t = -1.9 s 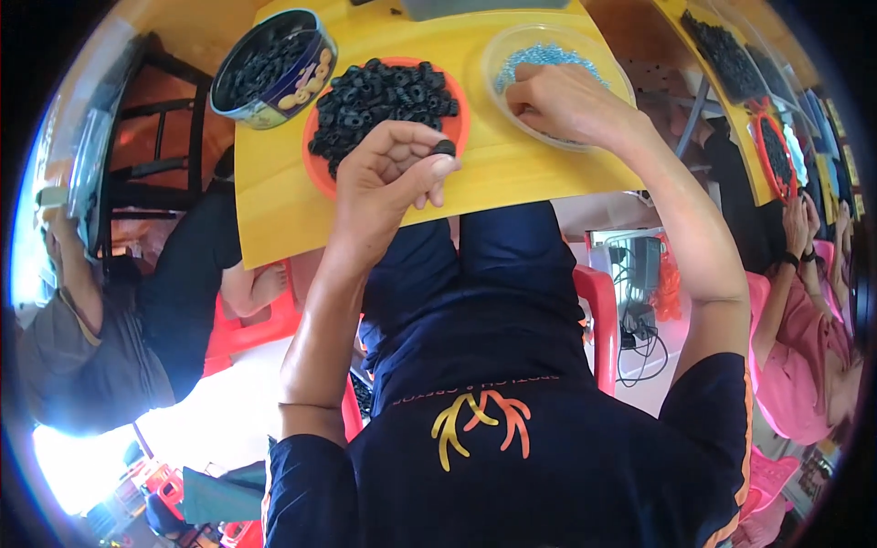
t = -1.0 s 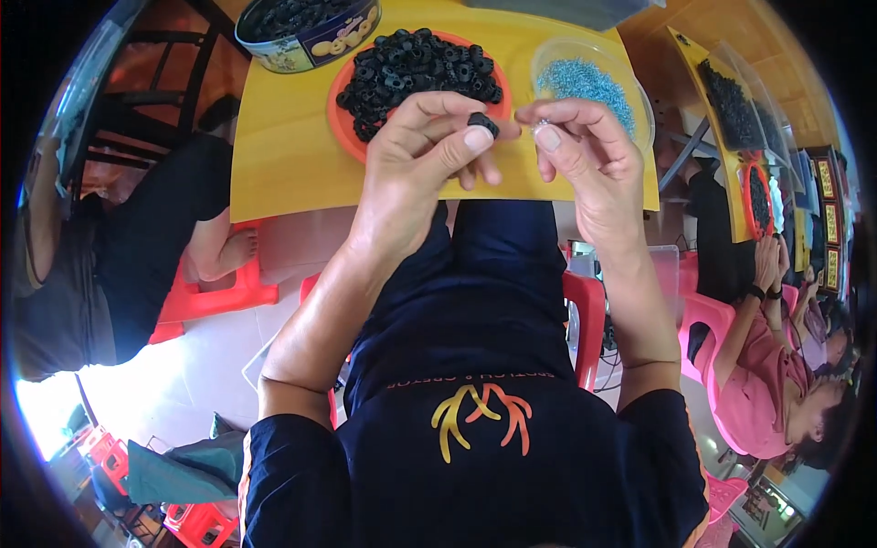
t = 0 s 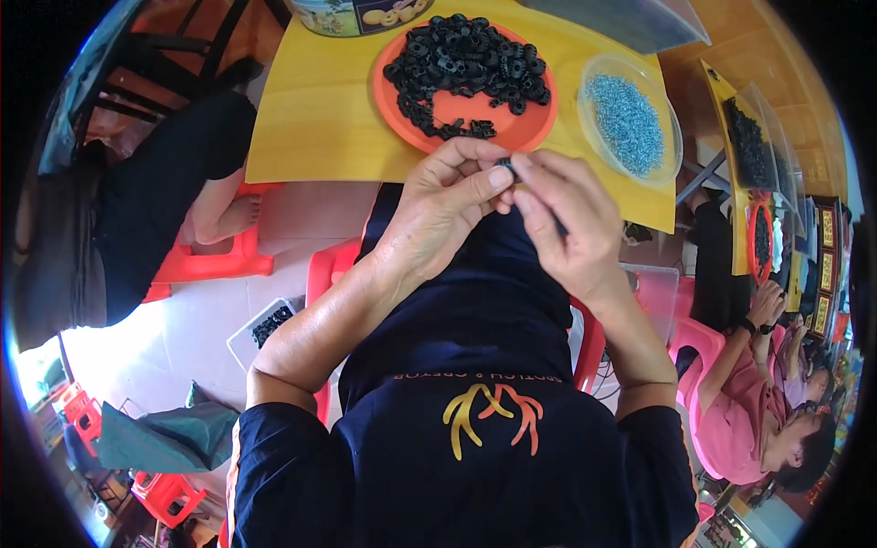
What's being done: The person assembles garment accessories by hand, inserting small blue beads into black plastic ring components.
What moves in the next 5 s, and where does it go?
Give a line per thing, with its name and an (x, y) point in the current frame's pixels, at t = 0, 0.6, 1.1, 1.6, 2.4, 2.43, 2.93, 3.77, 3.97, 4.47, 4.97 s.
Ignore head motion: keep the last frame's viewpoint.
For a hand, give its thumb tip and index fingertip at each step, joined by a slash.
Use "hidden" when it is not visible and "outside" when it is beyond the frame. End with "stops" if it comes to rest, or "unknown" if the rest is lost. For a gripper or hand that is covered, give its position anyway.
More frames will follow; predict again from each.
black plastic ring: (504, 167) (464, 173) (461, 173) (456, 170) (485, 123) (487, 123) (500, 120) (501, 153) (498, 162) (497, 162) (497, 147)
small black plastic insert: hidden hidden hidden hidden (506, 119) (508, 119) (518, 118) (512, 156) (508, 164) (512, 155) (515, 147)
left hand: (497, 171)/(502, 153) (450, 178)/(457, 160) (447, 178)/(453, 160) (441, 174)/(448, 157) (468, 136)/(479, 110) (469, 136)/(480, 110) (492, 134)/(489, 108) (494, 159)/(490, 142) (495, 170)/(490, 153) (493, 165)/(492, 150) (489, 155)/(489, 136)
right hand: (521, 195)/(525, 164) (512, 120)/(505, 109) (470, 127)/(463, 116) (470, 124)/(455, 109) (531, 126)/(515, 109) (532, 125)/(517, 108) (537, 133)/(532, 105) (529, 162)/(530, 157) (522, 168)/(533, 173) (515, 164)/(527, 167) (529, 154)/(531, 155)

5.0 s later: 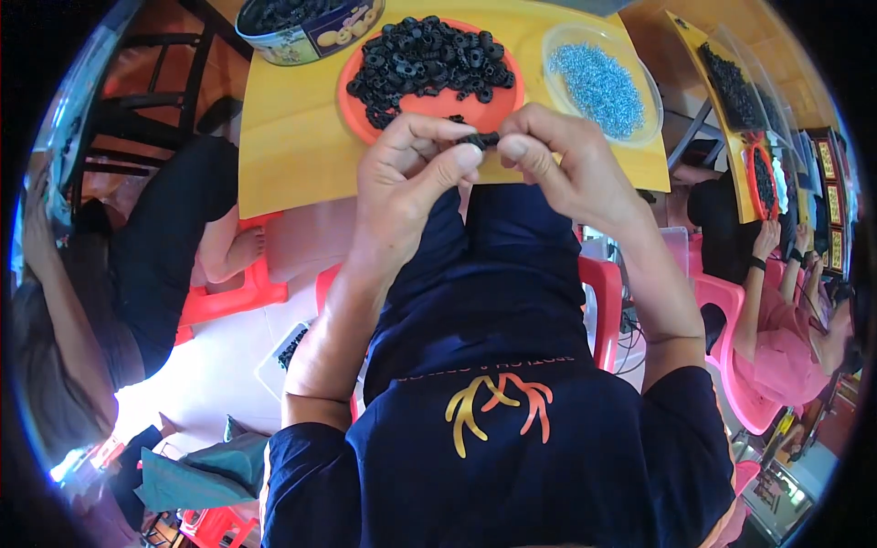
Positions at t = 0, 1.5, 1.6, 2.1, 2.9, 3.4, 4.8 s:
black plastic ring: hidden hidden hidden hidden hidden (477, 125) (535, 124)
left hand: (467, 151)/(464, 133) (472, 105)/(482, 95) (468, 107)/(482, 94) (460, 90)/(466, 81) (449, 85)/(460, 71) (467, 121)/(484, 112) (527, 128)/(536, 109)
right hand: (504, 143)/(509, 143) (551, 206)/(554, 197) (552, 205)/(555, 197) (556, 202)/(560, 195) (625, 106)/(621, 95) (588, 117)/(587, 112) (586, 79)/(580, 70)

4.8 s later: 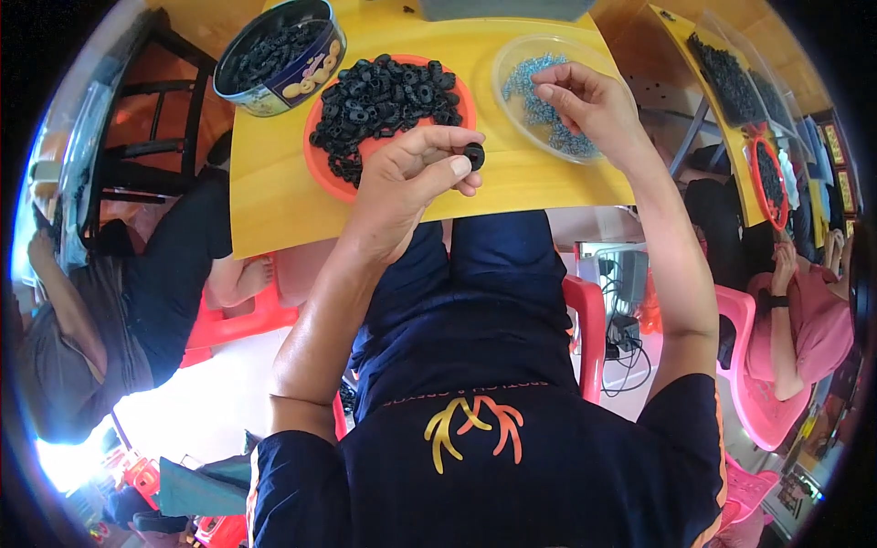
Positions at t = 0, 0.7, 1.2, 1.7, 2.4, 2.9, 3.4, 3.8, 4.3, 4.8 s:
black plastic ring: (473, 156) (490, 140) (444, 183) (377, 246) (366, 217) (403, 153) (418, 153) (418, 158) (419, 163) (430, 191)
small shiny blue bead: hidden (513, 126) (436, 190) (379, 244) (367, 214) (406, 150) hidden hidden hidden hidden
small black plastic insert: hidden hidden hidden hidden hidden (423, 123) (429, 143) (433, 150) (430, 160) (440, 192)
left hand: (463, 163)/(474, 139) (491, 154)/(490, 125) (445, 187)/(435, 164) (374, 257)/(369, 235) (364, 230)/(363, 206) (402, 169)/(400, 145) (418, 168)/(409, 145) (421, 173)/(409, 150) (422, 174)/(416, 153) (431, 197)/(430, 183)
right hand: (540, 93)/(536, 83) (534, 120)/(517, 108) (466, 198)/(450, 167) (422, 160)/(417, 149) (422, 147)/(417, 136) (441, 120)/(422, 108) (444, 150)/(441, 129) (443, 164)/(442, 137) (444, 172)/(441, 154) (458, 193)/(455, 185)

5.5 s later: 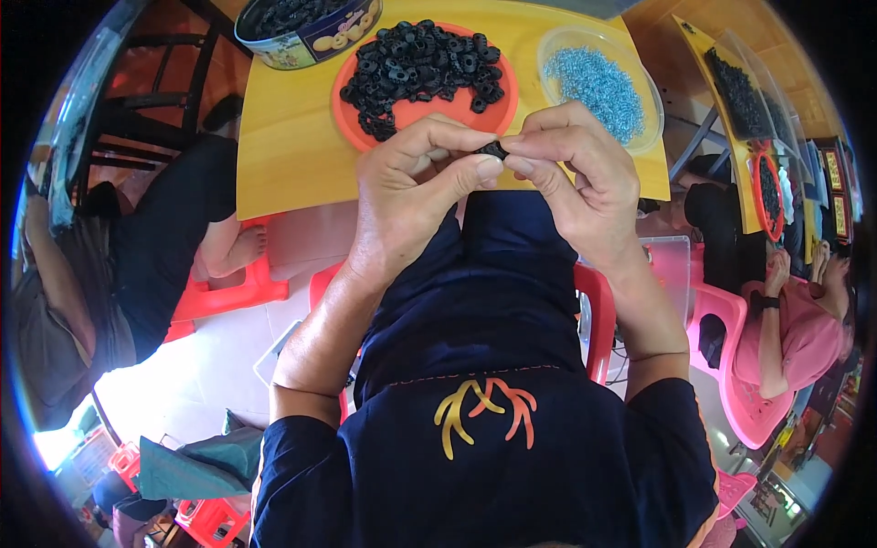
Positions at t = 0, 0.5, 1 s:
black plastic ring: (489, 151) (497, 181) (472, 149)
left hand: (489, 162)/(487, 143) (490, 190)/(488, 174) (469, 164)/(469, 147)
right hand: (516, 162)/(516, 146) (513, 182)/(526, 178) (493, 148)/(494, 147)

